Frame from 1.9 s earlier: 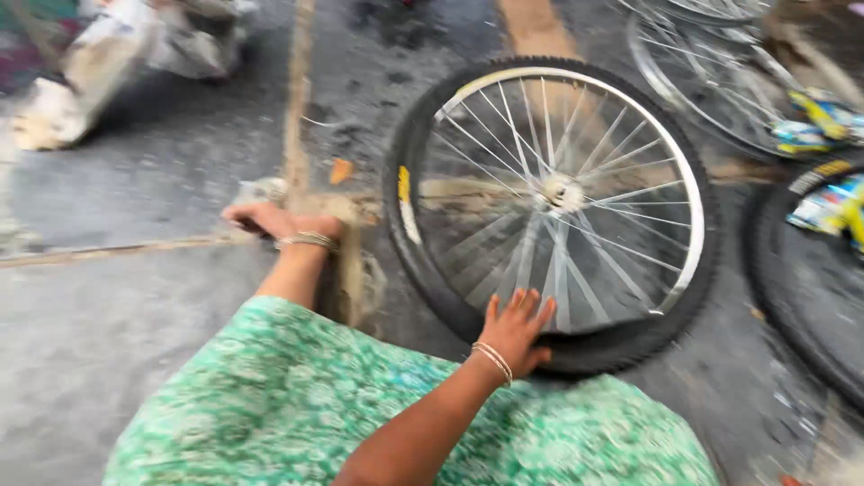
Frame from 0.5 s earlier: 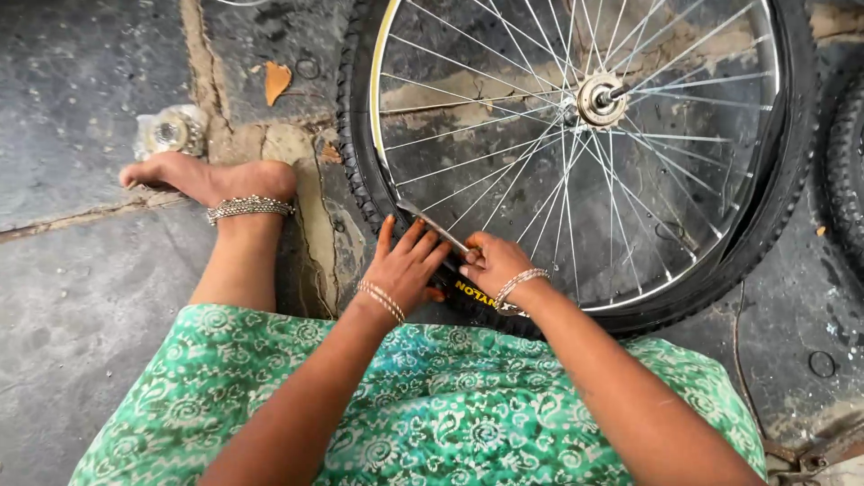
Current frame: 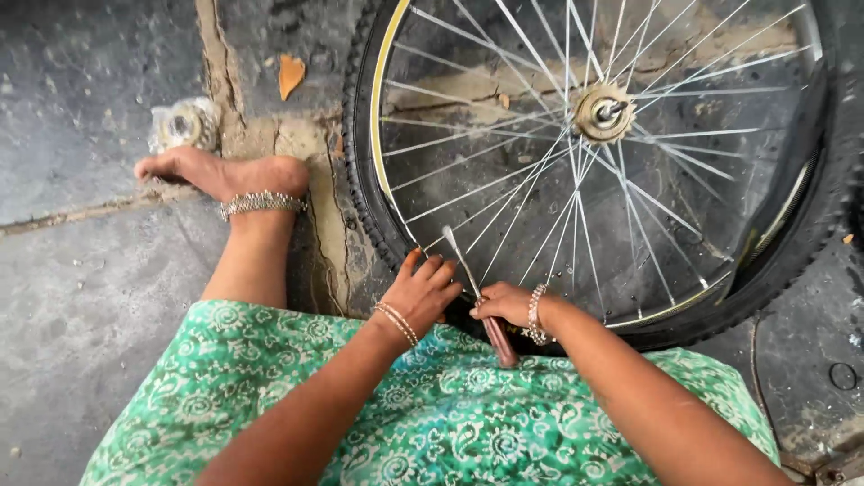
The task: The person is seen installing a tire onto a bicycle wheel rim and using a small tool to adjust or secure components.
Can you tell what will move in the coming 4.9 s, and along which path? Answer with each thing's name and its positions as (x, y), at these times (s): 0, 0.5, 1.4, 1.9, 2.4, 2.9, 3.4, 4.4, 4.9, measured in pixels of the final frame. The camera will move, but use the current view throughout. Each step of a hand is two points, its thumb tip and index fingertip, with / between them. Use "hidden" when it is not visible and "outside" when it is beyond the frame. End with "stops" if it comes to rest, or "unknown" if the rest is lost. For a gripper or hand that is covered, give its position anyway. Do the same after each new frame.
screwdriver with reddish handle: (479, 300) (544, 253) (490, 244) (490, 244) (501, 244) (481, 218) (442, 316) hidden hidden
left hand: (442, 318)/(456, 287) (423, 247)/(370, 218) (414, 240)/(382, 220) (418, 242)/(389, 220) (419, 243)/(390, 221) (420, 248)/(393, 225) (418, 254)/(395, 228) (415, 295)/(434, 240) (413, 293)/(416, 262)
right hand: (474, 313)/(486, 316) (554, 291)/(546, 257) (519, 249)/(504, 237) (512, 243)/(499, 232) (527, 243)/(511, 233) (490, 223)/(479, 206) (439, 377)/(433, 352) (499, 283)/(482, 263) (482, 318)/(483, 301)

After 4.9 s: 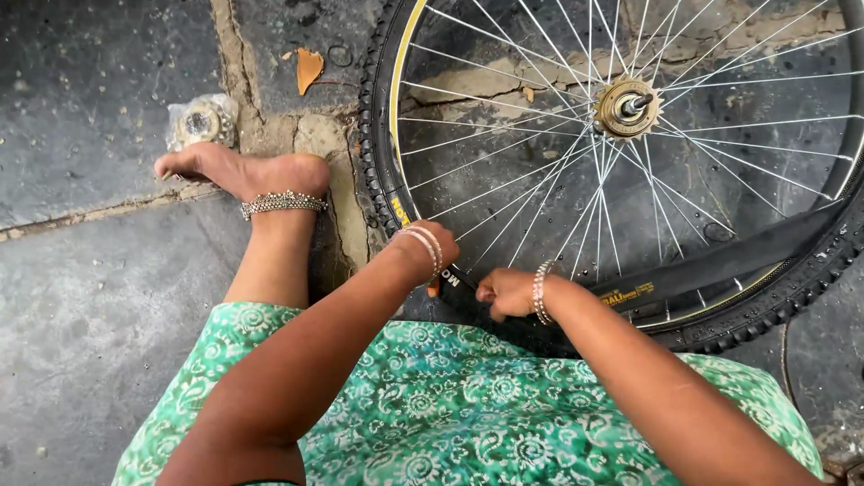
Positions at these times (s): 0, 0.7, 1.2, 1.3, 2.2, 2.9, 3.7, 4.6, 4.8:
bicycle wheel with Montex tire and sprocket: (621, 111) (605, 119) (599, 120) (599, 121) (629, 131) (639, 134) (634, 135) (646, 126) (642, 125)
screwdriver with reddish handle: hidden hidden (860, 272) outside (832, 354) outside outside (578, 278) (541, 333)
left hand: (431, 294)/(432, 263) (417, 233)/(347, 211) (603, 341)/(587, 287) (608, 348)/(591, 317) (625, 372)/(592, 349) (474, 349)/(494, 292) (468, 282)/(438, 240) (418, 234)/(414, 226) (414, 238)/(419, 227)
right hand: (499, 319)/(500, 302) (655, 250)/(662, 235) (721, 280)/(717, 256) (730, 297)/(730, 282) (704, 340)/(702, 334) (749, 306)/(737, 300) outside (587, 215)/(581, 188) (474, 261)/(455, 240)

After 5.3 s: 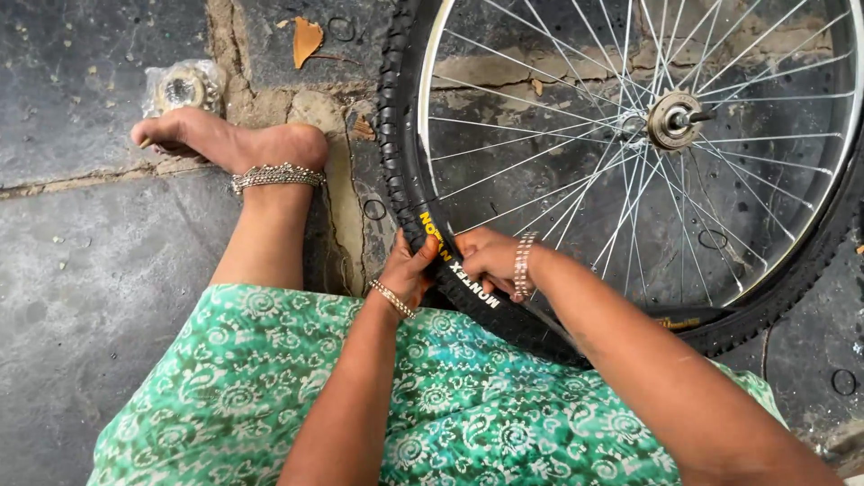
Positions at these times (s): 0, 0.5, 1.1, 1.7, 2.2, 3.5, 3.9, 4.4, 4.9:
bicycle wheel with Montex tire and sprocket: (661, 123) (658, 122) (660, 126) (661, 126) (663, 131) (655, 232) (655, 232) (655, 232) (689, 186)
screwdriver with reddish handle: (533, 311) (527, 316) (538, 246) (512, 272) (449, 320) outside hidden hidden hidden
left hand: (434, 239)/(427, 215) (445, 241)/(430, 221) (443, 244)/(430, 224) (445, 245)/(432, 224) (451, 246)/(435, 228) (424, 456)/(415, 392) (492, 458)/(481, 371) (507, 368)/(511, 324) (523, 260)/(477, 261)
right hand: (466, 268)/(454, 260) (520, 265)/(509, 243) (629, 194)/(626, 182) (534, 277)/(522, 266) (445, 383)/(438, 329) outside unknown

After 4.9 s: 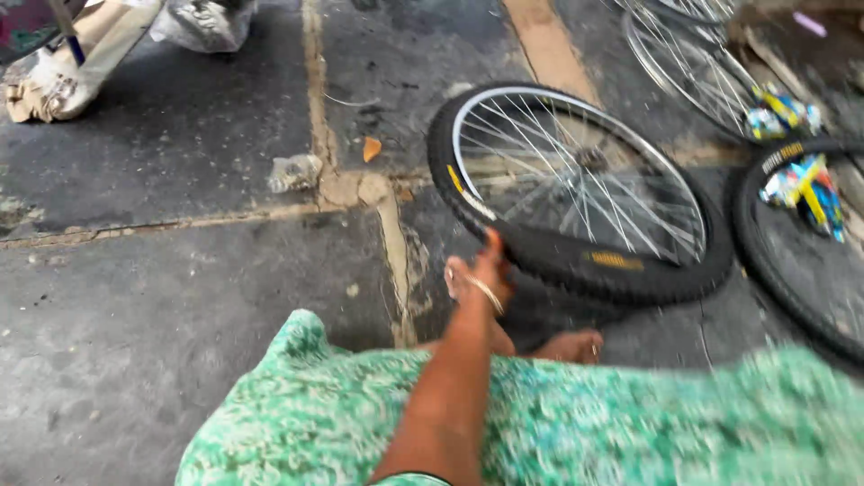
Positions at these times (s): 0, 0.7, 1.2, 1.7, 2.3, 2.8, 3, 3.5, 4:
bicycle wheel with Montex tire and sprocket: (581, 182) (509, 149) (395, 188) (420, 113) stops
left hand: (500, 239)/(470, 261) (372, 73)/(387, 94) (195, 152)/(217, 162) (183, 236)/(157, 246) (534, 204)/(533, 194) (404, 376)/(434, 401) (590, 257)/(588, 304) (626, 206)/(598, 216) (657, 340)/(673, 312)
right hand: (761, 473)/(760, 439) (600, 330)/(590, 304) (559, 296)/(554, 275) (761, 315)/(751, 284) (540, 246)/(537, 223) (746, 148)/(754, 132) (827, 217)/(816, 190) (738, 415)/(725, 404) (783, 339)/(794, 332)

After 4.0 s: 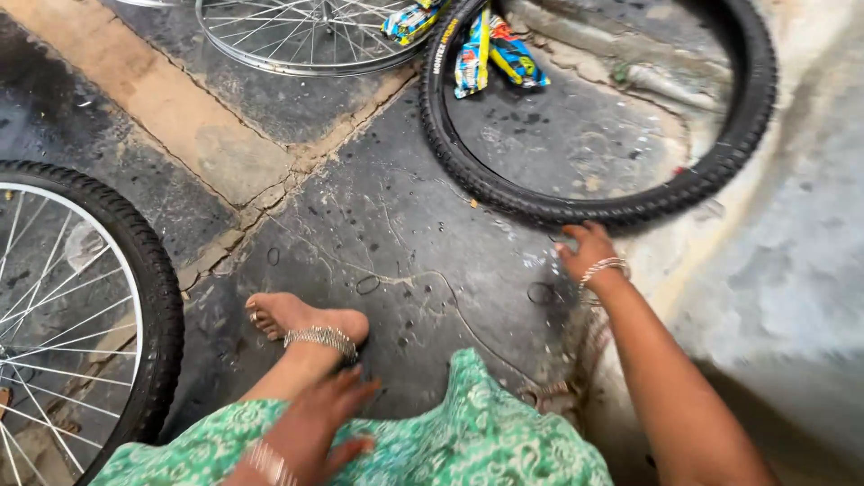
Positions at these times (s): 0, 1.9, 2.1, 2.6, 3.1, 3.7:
bare silver spoked rim: (321, 20) (291, 79) (289, 68) (284, 133) (260, 194) (283, 244)
black knobby bicycle tire: (598, 88) (558, 156) (549, 127) (588, 79) stops
bunch of blue and yellow packets: (412, 20) hidden hidden (401, 70) (435, 145) (483, 143)
left hand: (368, 443)/(375, 383) (346, 98)/(345, 89) (350, 113)/(353, 101) (381, 210)/(381, 206) (361, 278)/(369, 268) (360, 340)/(375, 312)
right hand: (559, 246)/(566, 227) (629, 228)/(633, 231) (608, 221)/(615, 223) (585, 251)/(605, 224) (634, 398)/(638, 362) (541, 411)/(546, 362)

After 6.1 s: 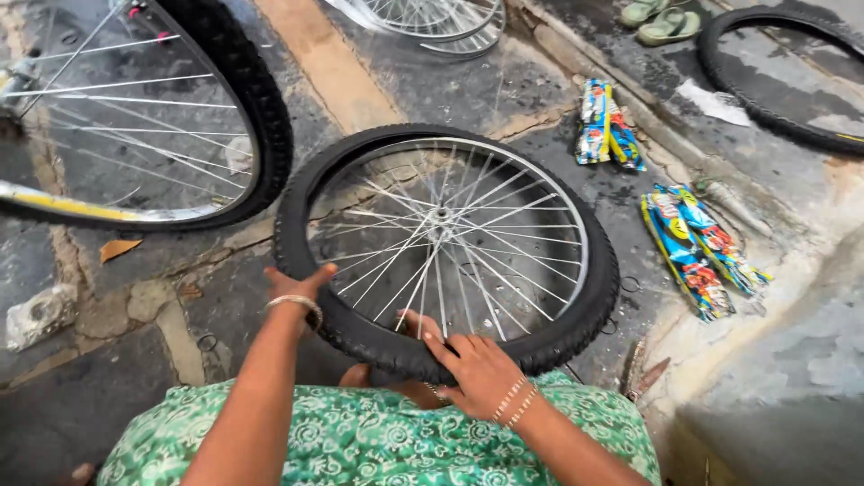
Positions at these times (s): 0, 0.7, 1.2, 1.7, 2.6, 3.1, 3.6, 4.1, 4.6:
bare silver spoked rim: (441, 229) (441, 229) (441, 229) (441, 229) (441, 229) (441, 229) (485, 203) stops
black knobby bicycle tire: (445, 250) (472, 248) (495, 217) (504, 215) (492, 211) (491, 219) stops
left hand: (330, 266)/(265, 271) (316, 280)/(313, 282) (304, 280)/(316, 287) (344, 265)/(355, 273) (348, 251)/(358, 250) (349, 257)/(342, 245) (349, 262)/(358, 250) (347, 242)/(355, 233) (410, 299)/(403, 299)
right hand: (443, 397)/(425, 339) (608, 295)/(603, 294) (638, 256)/(627, 240) (654, 253)/(640, 245) (645, 277)/(625, 265) (627, 277)/(619, 274) (618, 289)/(610, 288) (607, 303)/(600, 299) (580, 316)/(580, 313)

